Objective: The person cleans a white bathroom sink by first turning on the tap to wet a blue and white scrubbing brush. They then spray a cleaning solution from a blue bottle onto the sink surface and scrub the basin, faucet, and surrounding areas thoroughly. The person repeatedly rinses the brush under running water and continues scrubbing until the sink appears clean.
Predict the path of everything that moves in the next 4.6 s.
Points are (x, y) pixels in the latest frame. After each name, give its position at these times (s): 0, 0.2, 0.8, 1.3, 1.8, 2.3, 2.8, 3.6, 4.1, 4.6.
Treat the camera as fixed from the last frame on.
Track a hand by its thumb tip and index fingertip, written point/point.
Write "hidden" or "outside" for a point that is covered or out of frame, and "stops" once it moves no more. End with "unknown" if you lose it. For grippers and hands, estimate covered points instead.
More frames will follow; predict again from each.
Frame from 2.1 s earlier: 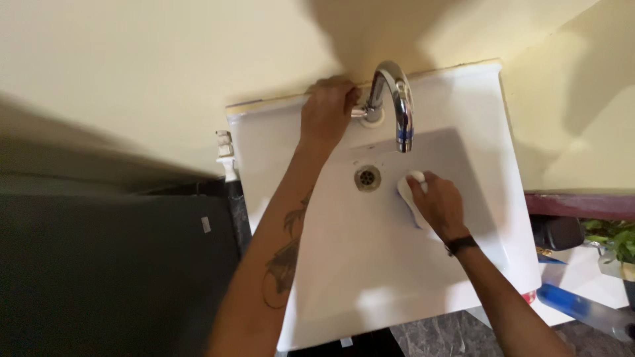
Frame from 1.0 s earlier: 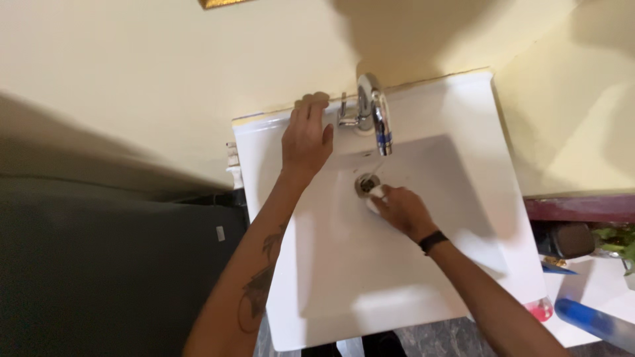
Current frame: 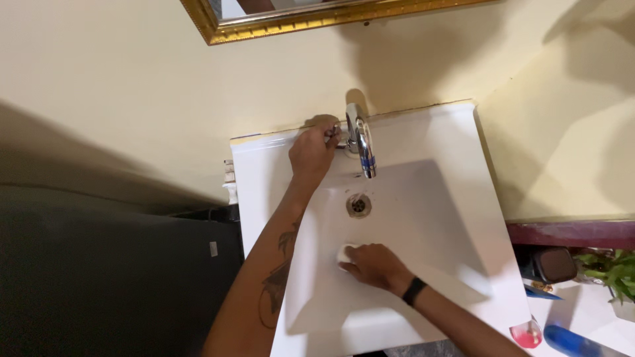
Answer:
blue and white scrubbing brush: (350, 257) (379, 233) (375, 241) (339, 260) (351, 234) (383, 223) (376, 211) (370, 200) stops
right hand: (343, 261)/(356, 256) (368, 236)/(380, 232) (366, 246)/(377, 242) (334, 261)/(346, 257) (347, 227)/(360, 230) (372, 224)/(386, 224) (404, 193)/(400, 209) (402, 173)/(400, 195) (399, 191)/(393, 206) (398, 191)/(394, 205)

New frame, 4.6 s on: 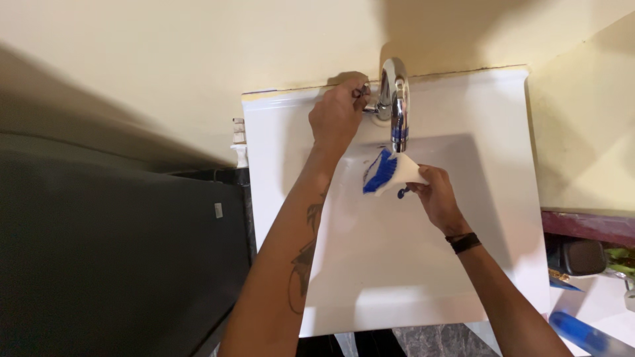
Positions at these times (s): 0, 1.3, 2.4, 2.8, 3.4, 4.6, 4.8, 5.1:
blue and white scrubbing brush: (392, 173) (394, 172) (395, 174) (392, 173) (394, 173) (334, 202) (369, 220) (394, 202)
left hand: (364, 98)/(362, 88) (364, 97)/(362, 88) (365, 96)/(359, 91) (364, 97)/(360, 89) (365, 100)/(362, 95) (304, 136)/(305, 114) (317, 133)/(316, 115) (347, 120)/(340, 90)
right hand: (422, 167)/(415, 182) (427, 166)/(424, 185) (427, 166)/(432, 188) (424, 165)/(427, 187) (425, 166)/(425, 185) (334, 195)/(345, 195) (361, 212)/(376, 216) (388, 195)/(403, 203)

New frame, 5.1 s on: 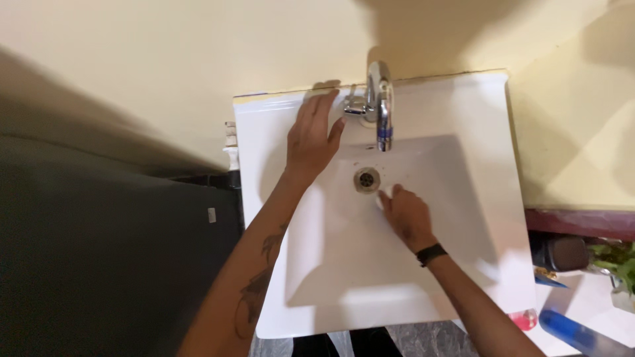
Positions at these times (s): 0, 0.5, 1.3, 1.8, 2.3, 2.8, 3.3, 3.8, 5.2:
blue and white scrubbing brush: (387, 201) (384, 207) (388, 216) (382, 211) (375, 205) stops
blue spray bottle with black trigger: (588, 337) (588, 337) (588, 337) (588, 337) (588, 337) (588, 337) (588, 337) (574, 339) outside
left hand: (339, 121)/(332, 92) (336, 160)/(332, 148) (342, 183)/(337, 150) (326, 202)/(319, 172) (326, 197)/(325, 180) (344, 191)/(346, 173) (338, 187)/(337, 169) (335, 190)/(337, 177) (382, 108)/(371, 94)
right hand: (380, 195)/(396, 202) (379, 198)/(392, 197) (414, 177)/(428, 151) (379, 218)/(389, 187) (400, 207)/(412, 177) (486, 244)/(508, 223) outside (593, 331)/(619, 333) outside

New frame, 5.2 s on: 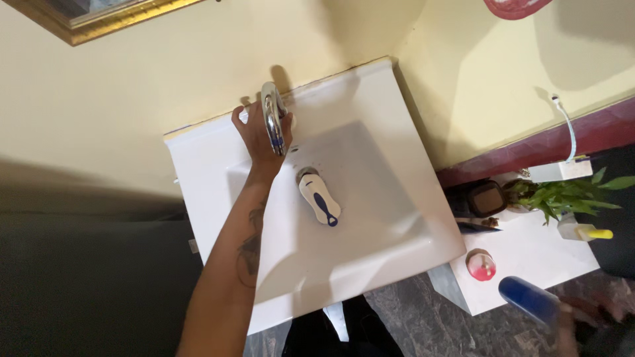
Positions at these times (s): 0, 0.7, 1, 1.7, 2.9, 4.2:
blue spray bottle with black trigger: (548, 308) (368, 234) (319, 216) (287, 208) (288, 188) (317, 186)
left hand: (292, 114)/(278, 104) (289, 116)/(269, 93) (251, 136)/(244, 102) (222, 150)/(219, 131) (207, 149)/(207, 134) (234, 148)/(235, 133)
right hand: (573, 298)/(599, 298) (367, 215)/(364, 191) (311, 188)/(311, 179) (284, 166)/(295, 177) (285, 126)/(308, 126) (292, 131)/(304, 121)

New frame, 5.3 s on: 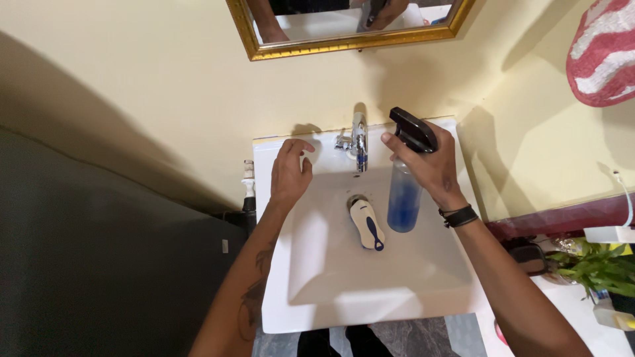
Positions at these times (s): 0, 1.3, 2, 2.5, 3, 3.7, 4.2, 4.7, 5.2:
blue spray bottle with black trigger: (406, 180) (411, 186) (407, 192) (416, 193) (417, 196) (405, 189) (442, 219) outside (558, 336)
left hand: (304, 161)/(310, 151) (300, 168)/(306, 159) (297, 179)/(305, 172) (311, 176)/(316, 166) (311, 176)/(317, 167) (305, 179)/(311, 171) (307, 181)/(313, 172) (303, 178)/(307, 162) (313, 187)/(316, 174)
right hand: (385, 136)/(393, 128) (386, 148)/(395, 143) (375, 151)/(390, 156) (390, 161)/(406, 165) (391, 167)/(403, 168) (377, 153)/(388, 156) (432, 197)/(437, 194) outside (576, 328)/(602, 345)

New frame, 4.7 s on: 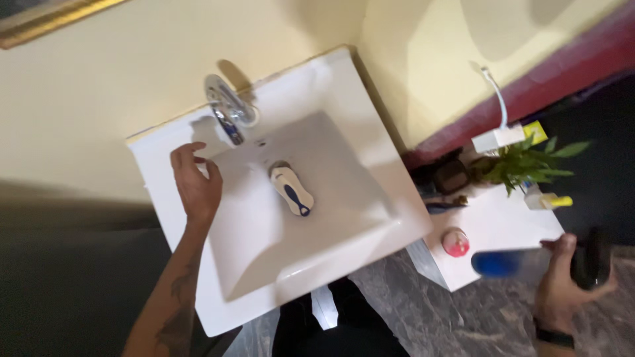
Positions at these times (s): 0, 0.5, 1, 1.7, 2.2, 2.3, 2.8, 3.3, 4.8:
blue and white scrubbing brush: (292, 191) (292, 191) (292, 191) (273, 179) (204, 121) (191, 135) (173, 149) (169, 158) (182, 137)
blue spray bottle with black trigger: (531, 263) (509, 231) (511, 225) (511, 225) (511, 225) (511, 225) (511, 225) (511, 225) hidden
left hand: (208, 165)/(203, 147) (224, 171)/(220, 156) (206, 175)/(202, 162) (161, 171)/(154, 159) (154, 172)/(150, 161) (153, 172)/(150, 161) (147, 174)/(143, 163) (136, 178)/(134, 167) (199, 184)/(197, 179)
right hand: (561, 241)/(591, 244) (526, 216)/(552, 222) (504, 245)/(542, 257) (283, 186)/(285, 163) (220, 122)/(220, 92) (209, 137)/(210, 110) (194, 149)/(194, 134) (183, 144)/(192, 132) (188, 133)/(210, 136)

